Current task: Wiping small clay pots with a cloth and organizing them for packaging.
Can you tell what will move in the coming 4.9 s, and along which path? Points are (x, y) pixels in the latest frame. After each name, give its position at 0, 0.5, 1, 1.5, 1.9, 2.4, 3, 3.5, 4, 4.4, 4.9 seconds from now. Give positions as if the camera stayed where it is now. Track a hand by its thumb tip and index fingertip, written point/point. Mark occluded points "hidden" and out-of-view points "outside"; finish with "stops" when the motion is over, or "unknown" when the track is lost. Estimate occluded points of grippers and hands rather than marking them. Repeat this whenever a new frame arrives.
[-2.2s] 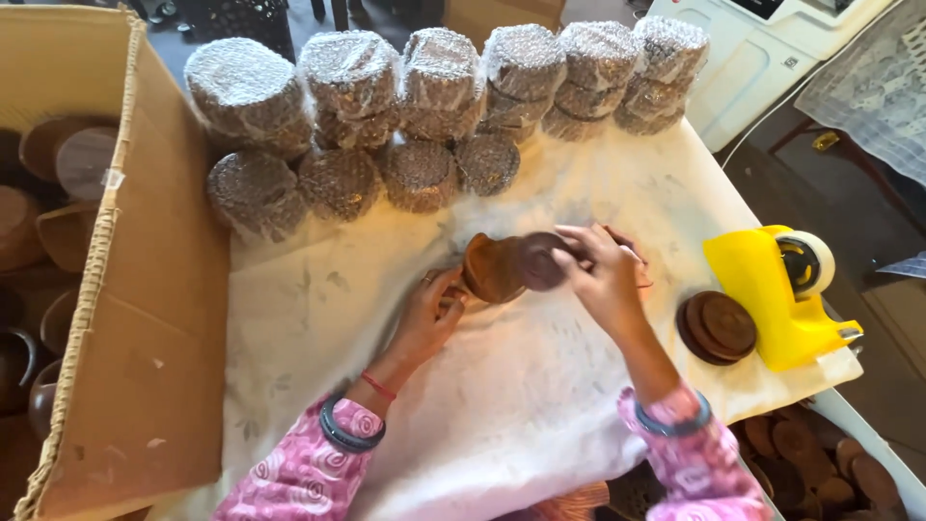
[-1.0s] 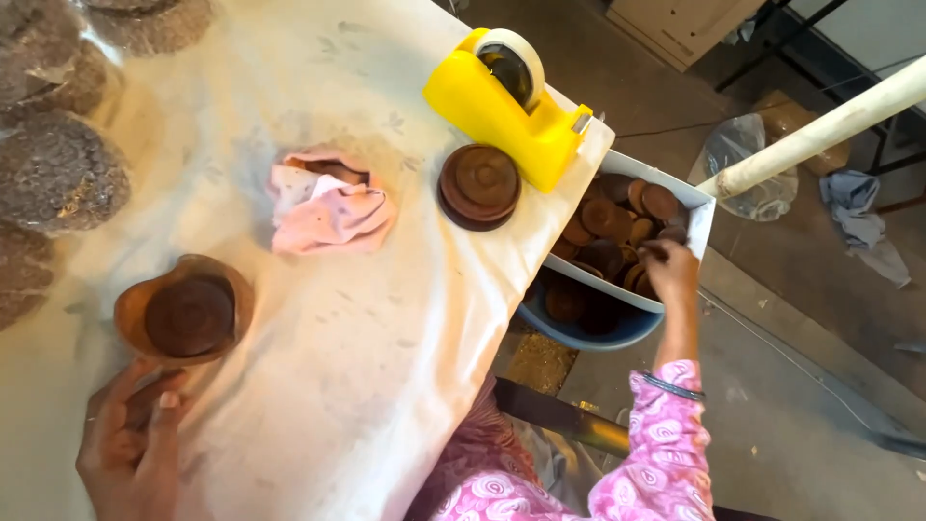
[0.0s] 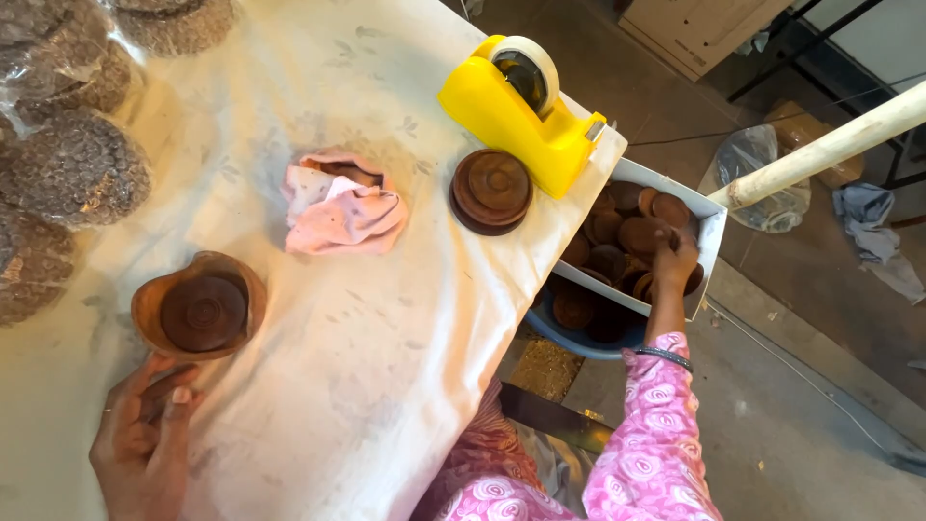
pink cloth: (344, 205) (344, 205) (344, 205) (344, 205) (344, 205) (344, 205) (344, 205) (344, 205) (344, 205) (291, 196) (116, 345)
brown round coaster: hidden hidden hidden hidden hidden (460, 268) (415, 291) (419, 286) (264, 403) (140, 407) (129, 401)
brown round coaster: hidden hidden hidden hidden hidden (460, 253) (385, 268) stops
brown round coaster: hidden hidden hidden hidden hidden (467, 236) (392, 236) (392, 236) hidden hidden hidden
brown round coaster: hidden hidden hidden hidden hidden (507, 279) (461, 234) stops
left hand: (181, 393)/(160, 358) (185, 391)/(164, 357) (182, 399)/(159, 364) (184, 395)/(161, 361) (186, 384)/(165, 349) (183, 383)/(160, 347) (188, 375)/(166, 342) (188, 371)/(165, 338) (173, 387)/(256, 329) (45, 420)/(122, 352) (23, 425)/(93, 356)
right hand: (657, 229)/(665, 222) (637, 212)/(659, 202) (596, 184)/(603, 171) (621, 186)/(626, 179) (662, 219)/(665, 209) (494, 266)/(477, 233) (471, 216)/(455, 176) (416, 309)/(409, 247) (277, 362)/(227, 325) (312, 231)/(274, 184) (166, 344)/(103, 344)

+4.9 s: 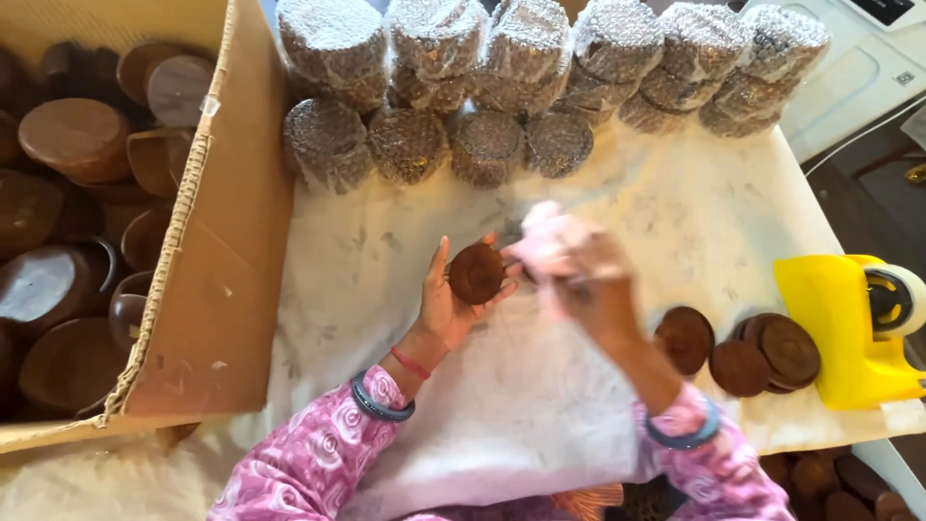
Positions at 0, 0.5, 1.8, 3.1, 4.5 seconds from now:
pink cloth: (550, 246) (484, 266) (467, 283) (674, 239) (719, 241)
brown round coaster: (476, 274) (465, 276) hidden (552, 245) (551, 253)
brown round coaster: (683, 340) (683, 340) (683, 340) (683, 340) (627, 341)
left hand: (445, 239)/(495, 238) (442, 242)/(483, 234) (454, 255)/(493, 236) (570, 265)/(572, 208) (638, 347)/(635, 334)
right hand: (557, 266)/(553, 240) (487, 304)/(472, 265) (478, 304)/(465, 261) (687, 219)/(708, 208) (731, 235)/(740, 235)

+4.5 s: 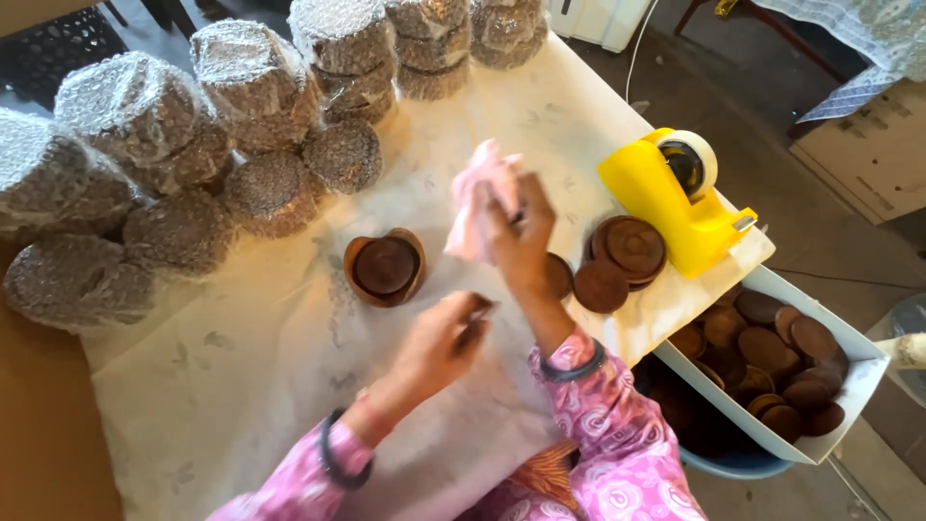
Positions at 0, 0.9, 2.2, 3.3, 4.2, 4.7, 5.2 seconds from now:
pink cloth: (480, 200) (289, 361) (290, 350) (289, 345) (292, 342) (417, 217) (464, 214)
brown round coaster: (472, 321) (272, 331) (266, 337) (275, 347) (306, 334) (324, 326) (375, 269)
left hand: (481, 323)/(473, 312) (242, 329)/(275, 288) (239, 322)/(269, 300) (237, 326)/(286, 323) (261, 328)/(293, 286) (317, 301)/(310, 308) (353, 254)/(349, 240)
right hand: (489, 188)/(497, 184) (301, 388)/(275, 348) (295, 363)/(277, 314) (290, 354)/(269, 312) (297, 371)/(268, 332) (421, 221)/(421, 205) (469, 191)/(472, 174)

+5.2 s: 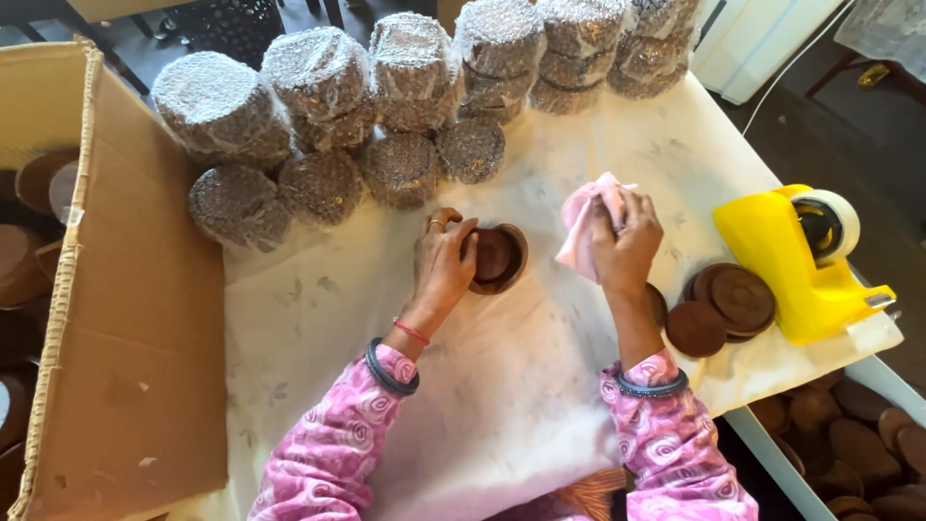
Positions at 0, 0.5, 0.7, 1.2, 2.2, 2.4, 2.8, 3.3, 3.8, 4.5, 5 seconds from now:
pink cloth: (590, 224) (566, 232) (549, 248) (543, 234) (564, 224) (560, 221) (532, 234) (551, 228) (544, 231) (489, 261) (432, 311)
brown round coaster: (696, 329) (696, 329) (696, 329) (693, 331) (479, 282) (480, 285) (627, 282) (752, 303) (688, 316) stops
brown ringed coaster: (741, 297) (741, 297) (741, 297) (741, 297) (741, 297) (741, 297) (741, 297) (747, 295) (753, 293) (439, 294) (415, 273)
left hand: (475, 236)/(475, 223) (499, 261)/(493, 233) (541, 248)/(542, 219) (678, 350)/(699, 280) (456, 244)/(514, 253) (439, 246)/(504, 257) (641, 266)/(630, 270) (764, 319)/(756, 278) (740, 304)/(742, 269) (389, 251)/(429, 236) (387, 251)/(427, 218)
right hand: (603, 203)/(610, 189) (568, 220)/(568, 203) (553, 238)/(551, 214) (538, 243)/(545, 227) (557, 225)/(553, 209) (569, 216)/(573, 188) (566, 226)/(575, 208) (550, 234)/(556, 215) (544, 238)/(550, 215) (500, 268)/(504, 231) (446, 312)/(426, 270)

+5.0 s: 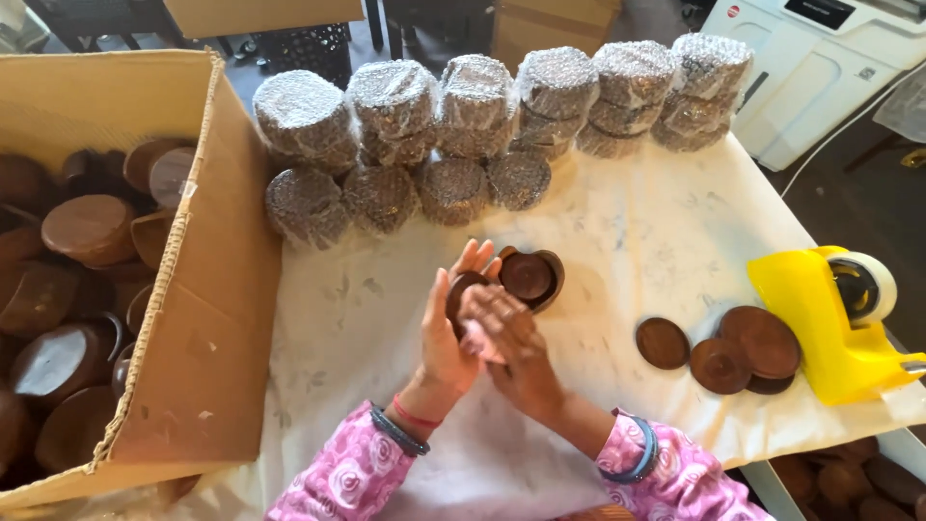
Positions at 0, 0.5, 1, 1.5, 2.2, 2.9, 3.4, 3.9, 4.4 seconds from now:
pink cloth: (479, 336) (474, 340) (482, 334) (491, 335) (485, 337) (495, 346) (496, 330) (498, 335) (517, 331)
brown ringed coaster: (466, 298) (472, 298) (487, 297) (467, 305) hidden hidden hidden hidden (497, 306)
left hand: (443, 275)/(481, 249) (448, 280)/(478, 253) (455, 278)/(492, 254) (455, 278)/(470, 274) (461, 282)/(505, 260) (466, 293)/(504, 271) (475, 288)/(513, 273) (475, 302)/(513, 292) (485, 295)/(499, 311)
right hand: (490, 339)/(478, 296) (481, 350)/(473, 309) (481, 348)/(471, 312) (498, 340)/(505, 295) (487, 346)/(481, 308) (492, 342)/(488, 307) (495, 343)/(486, 307) (496, 347)/(489, 311) (520, 317)/(516, 297)

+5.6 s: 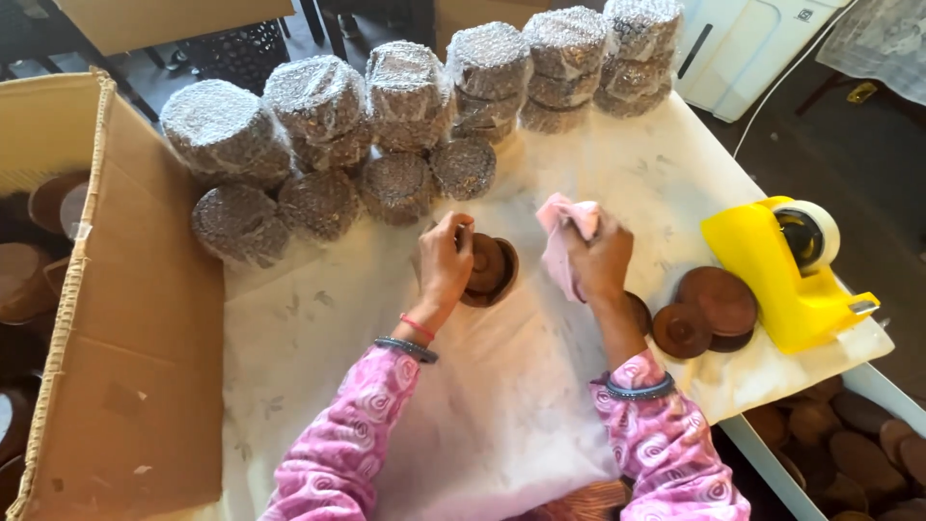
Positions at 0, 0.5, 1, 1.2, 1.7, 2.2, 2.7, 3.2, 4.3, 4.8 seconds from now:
pink cloth: (566, 240) (529, 242) (535, 248) (539, 241) (554, 270) (547, 240) (385, 308) (397, 314) (423, 310) (410, 302)
brown round coaster: (637, 314) (637, 314) (647, 325) (650, 321) (454, 277) (389, 277) (390, 271) (390, 273) (396, 278) hidden
left hand: (470, 226)/(466, 222) (524, 240)/(525, 229) (634, 331)/(647, 301) (645, 329)/(655, 300) (456, 259)/(475, 248) (339, 248)/(400, 234) (356, 250)/(398, 232) (357, 248)/(405, 236) (365, 255)/(387, 244) (382, 255)/(432, 239)
right hand: (568, 216)/(578, 211) (529, 247)/(543, 232) (532, 259)/(541, 241) (528, 255)/(545, 226) (544, 264)/(557, 226) (540, 256)/(540, 227) (392, 328)/(376, 292) (402, 331)/(377, 302) (419, 302)/(417, 289) (408, 314)/(400, 268)

